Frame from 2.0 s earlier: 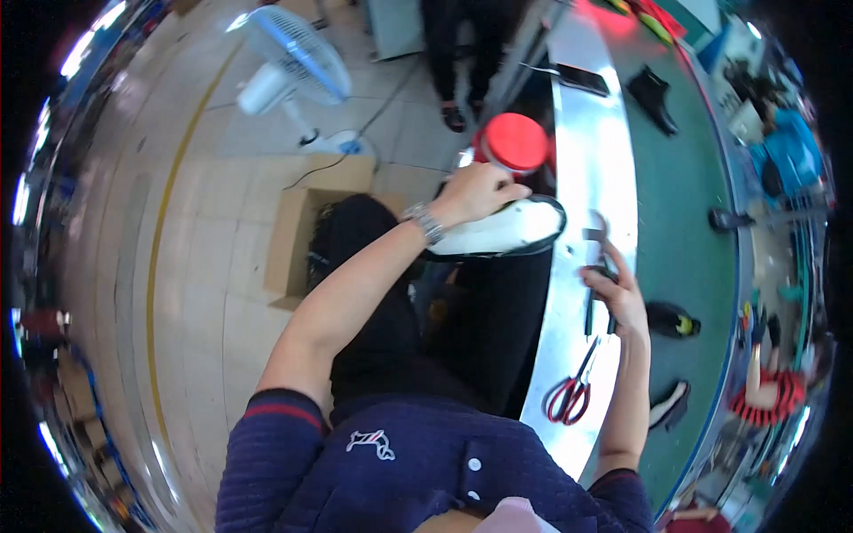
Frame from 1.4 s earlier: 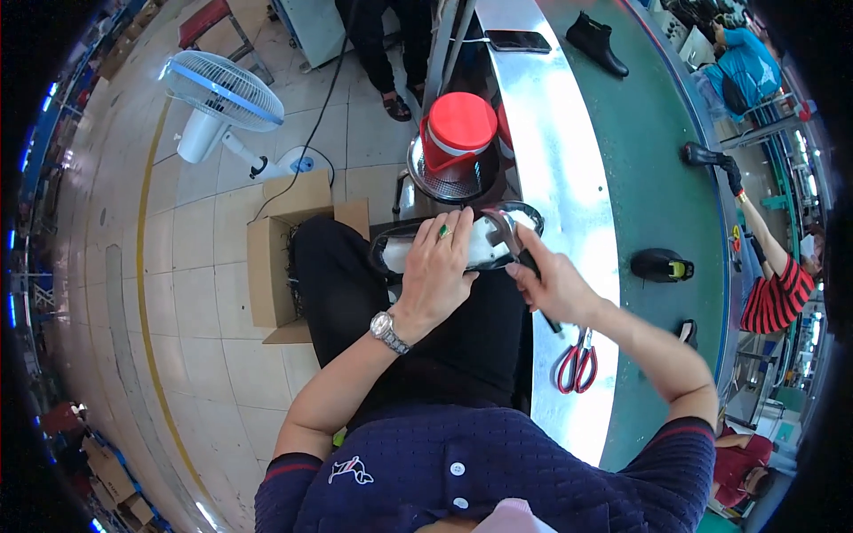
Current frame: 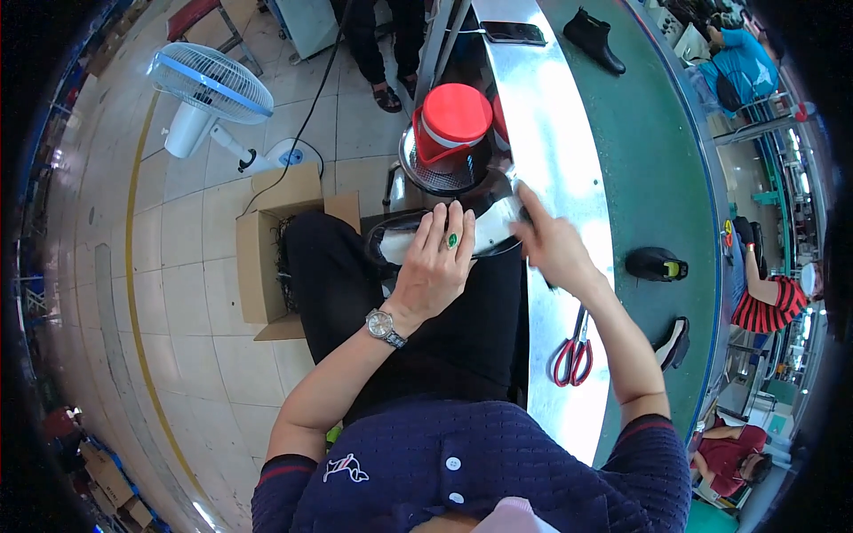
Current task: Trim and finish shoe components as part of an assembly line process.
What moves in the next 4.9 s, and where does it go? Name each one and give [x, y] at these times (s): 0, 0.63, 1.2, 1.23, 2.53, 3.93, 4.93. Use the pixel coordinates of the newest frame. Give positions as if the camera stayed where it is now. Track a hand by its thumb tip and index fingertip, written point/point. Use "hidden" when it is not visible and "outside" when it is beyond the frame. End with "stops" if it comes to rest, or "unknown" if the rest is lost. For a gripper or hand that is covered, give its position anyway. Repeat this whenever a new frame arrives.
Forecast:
black ankle boot with white insole: [448, 236] [450, 229] [448, 226] [447, 226] [439, 236] [401, 298] [396, 299]
green-handled lasting pliers: [522, 213] [499, 221] [479, 222] [481, 221] [453, 224] [417, 319] [390, 260]
left hand: [465, 251]/[467, 215] [464, 248]/[463, 218] [462, 250]/[460, 216] [454, 249]/[450, 208] [409, 268]/[393, 206] [365, 276]/[390, 249] [389, 288]/[390, 252]
right hand: [525, 221]/[531, 175] [509, 237]/[506, 183] [495, 242]/[487, 182] [494, 243]/[484, 184] [461, 242]/[455, 186] [444, 341]/[403, 304] [414, 284]/[369, 242]

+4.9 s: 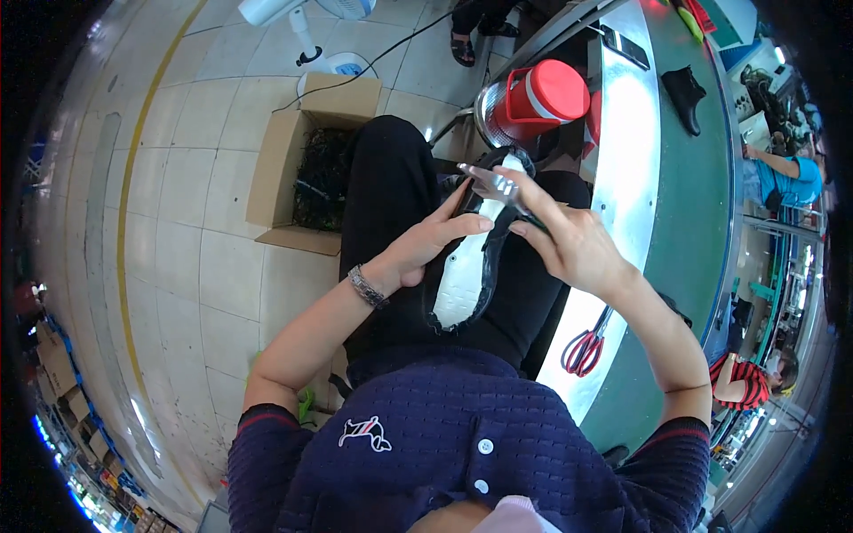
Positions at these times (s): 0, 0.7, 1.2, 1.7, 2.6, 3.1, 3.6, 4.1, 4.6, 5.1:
black ankle boot with white insole: [476, 240] [478, 240] [486, 237] [479, 238] [478, 237] [475, 236] [481, 247] [511, 247] [518, 250] [510, 249]
green-handled lasting pliers: [509, 197] [489, 242] [494, 280] [482, 249] [460, 283] [455, 255] [501, 182] [510, 263] [540, 289] [573, 314]
left hand: [487, 225]/[475, 191] [475, 258]/[463, 195] [452, 241]/[459, 208] [467, 262]/[450, 204] [461, 304]/[454, 249] [466, 306]/[469, 266] [504, 240]/[483, 199] [522, 300]/[503, 191] [526, 315]/[504, 185] [492, 326]/[493, 197]
right hand: [519, 230]/[499, 171] [515, 269]/[494, 209] [539, 284]/[473, 273] [511, 272]/[475, 223] [509, 302]/[454, 265] [507, 279]/[469, 224] [530, 221]/[526, 164] [556, 296]/[569, 242] [559, 319]/[586, 270] [589, 326]/[573, 308]

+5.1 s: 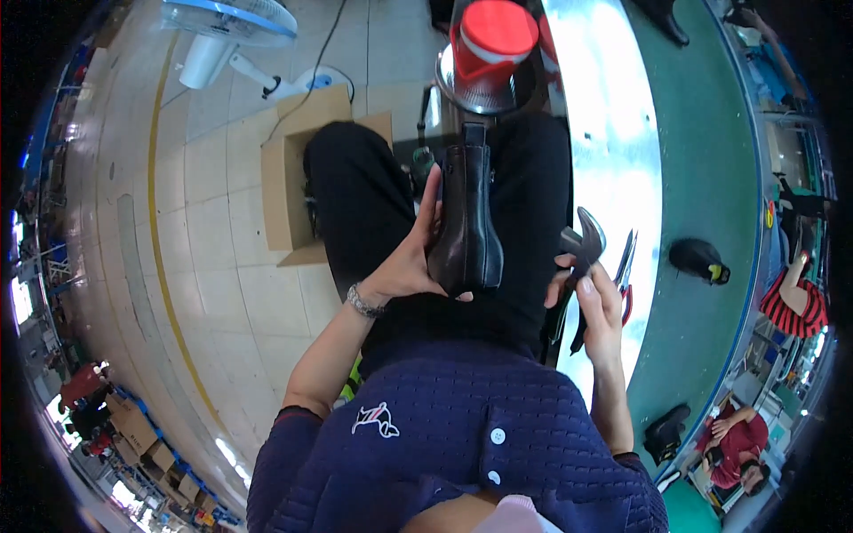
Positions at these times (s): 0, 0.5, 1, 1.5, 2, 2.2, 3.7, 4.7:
black ankle boot with white insole: [467, 216] [461, 251] [501, 199] [485, 197] [459, 207] [459, 198] [690, 337] [692, 343]
black ankle boot with white insole: [698, 261] [698, 261] [698, 261] [698, 261] [698, 261] [698, 261] [698, 261] [595, 282]
green-handled lasting pliers: [582, 266] [521, 318] [540, 248] hidden hidden hidden [601, 227] [601, 227]
left hand: [469, 303]/[434, 168] [464, 263]/[450, 194] [506, 230]/[483, 204] [487, 213]/[480, 186] [397, 183]/[454, 158] [351, 170]/[443, 149] [438, 216]/[449, 216] [571, 310]/[636, 230]
right hand: [579, 283]/[560, 263] [502, 300]/[496, 319] [528, 284]/[537, 295] [584, 198]/[582, 187] [545, 266]/[543, 206] [532, 266]/[517, 222] [687, 346]/[692, 351] [736, 282]/[720, 296]

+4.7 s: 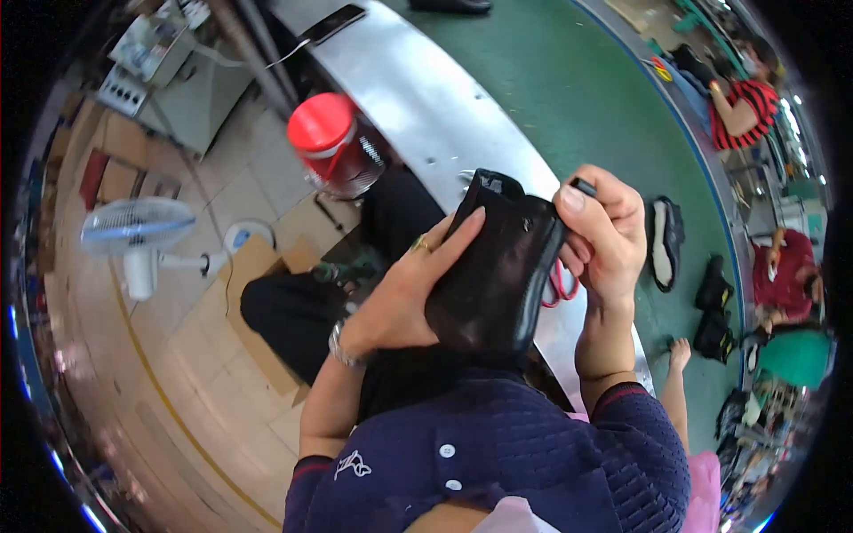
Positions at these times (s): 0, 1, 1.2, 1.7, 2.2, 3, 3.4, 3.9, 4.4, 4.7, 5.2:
black ankle boot with white insole: [496, 273] [306, 329] [314, 324] [313, 305] [331, 319] [341, 308] [340, 307] [339, 310] [335, 310] [328, 313] [314, 330]
green-handled lasting pliers: [467, 179] [488, 199] [478, 199] [483, 202] [473, 198] [336, 277] [344, 267] [273, 216] [306, 262] [438, 164] [463, 211]
left hand: [470, 317]/[467, 217] [275, 356]/[284, 340] [255, 327]/[275, 328] [260, 308]/[272, 307] [285, 305]/[298, 295] [294, 271]/[284, 259] [290, 275]/[284, 261] [294, 286]/[290, 266] [292, 283]/[278, 265] [286, 283]/[274, 259] [118, 456]/[72, 431]
right hand: [566, 181]/[566, 208] [483, 236]/[488, 205] [475, 233]/[476, 205] [469, 227]/[474, 203] [468, 224]/[476, 208] [354, 291]/[341, 253] [366, 289]/[350, 248] [323, 251]/[280, 204] [352, 265]/[305, 229] [449, 194]/[456, 147] [529, 201]/[535, 177]

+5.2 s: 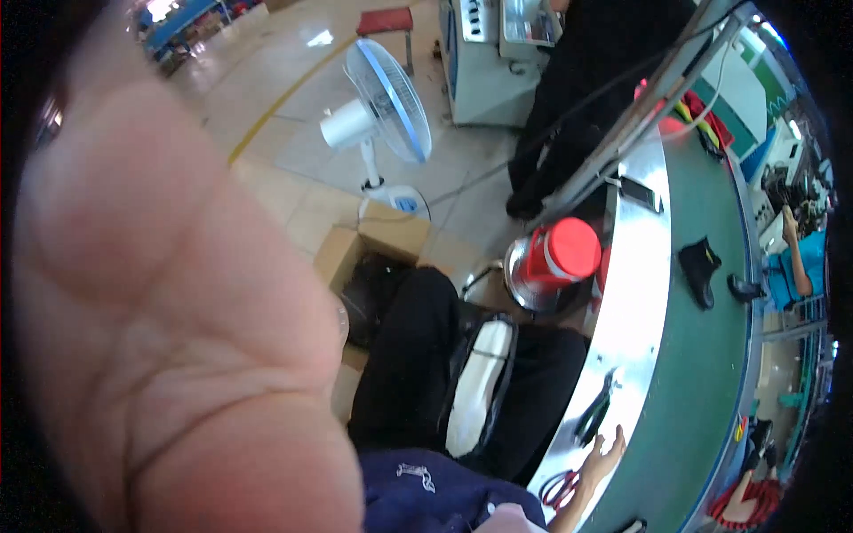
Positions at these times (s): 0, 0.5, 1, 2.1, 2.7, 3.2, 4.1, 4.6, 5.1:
black ankle boot with white insole: [480, 386] [480, 386] [480, 386] [487, 393] [487, 391] [509, 358] [521, 350] [525, 357] [569, 314]
red-handled scissors: [561, 488] hidden hidden [546, 400] [524, 444] hidden hidden hidden hidden
thin black strap: [490, 354] [490, 354] [490, 354] hidden hidden hidden [424, 282] hidden hidden
left hand: [423, 402]/[471, 338] outside [513, 303]/[531, 238] [504, 355]/[497, 350] [491, 364]/[488, 361] [515, 349]/[508, 342] [420, 291]/[413, 280] [527, 390]/[538, 362] [582, 341]/[577, 323]
right hand: [603, 438]/[621, 428] [582, 460]/[594, 451] [572, 449]/[586, 446] [559, 432]/[546, 436] [550, 425]/[507, 468] [542, 395]/[532, 386] [564, 380]/[579, 367] [584, 381]/[603, 372] [590, 391]/[610, 381]

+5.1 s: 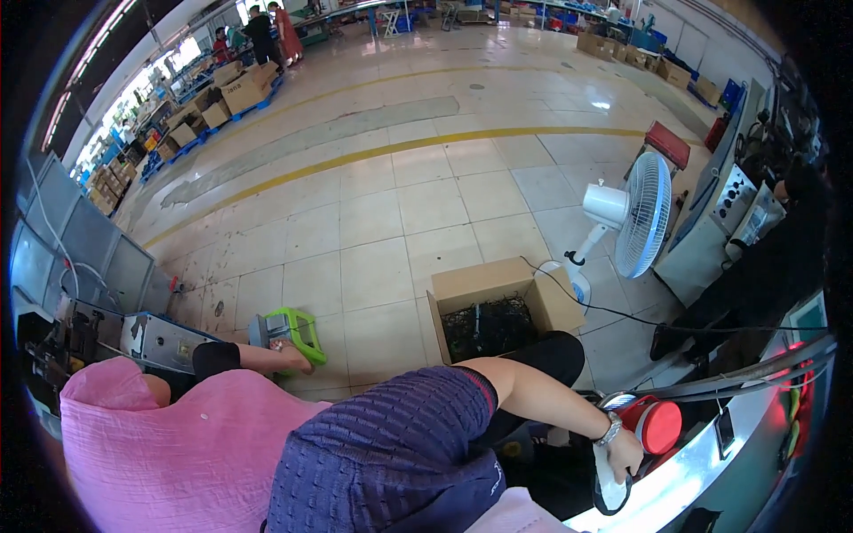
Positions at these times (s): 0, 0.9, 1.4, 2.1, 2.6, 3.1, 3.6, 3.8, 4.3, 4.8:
black ankle boot with white insole: [612, 469] [609, 468] [604, 478] [572, 459] [573, 460] [574, 460] [576, 461] [572, 462] [578, 464] [583, 462]
green-handled lasting pliers: hidden outside [608, 517] [604, 513] [626, 511] [621, 509] [614, 494] [621, 493] [612, 483] [615, 469]
left hand: [615, 486]/[621, 473] [634, 474]/[630, 466] [590, 478]/[638, 455] [576, 481]/[615, 471] [578, 480]/[612, 470] [578, 480]/[613, 470] [581, 481]/[613, 469] [583, 481]/[610, 469] [577, 462]/[617, 448] [587, 455]/[609, 449]
right hand: [575, 528]/outside outside [605, 521]/[627, 500] outside/[619, 510] [617, 506]/[638, 497] [616, 507]/[642, 500] [604, 500]/[635, 486] [610, 499]/[643, 486] [599, 495]/[631, 477] [596, 481]/[636, 459]

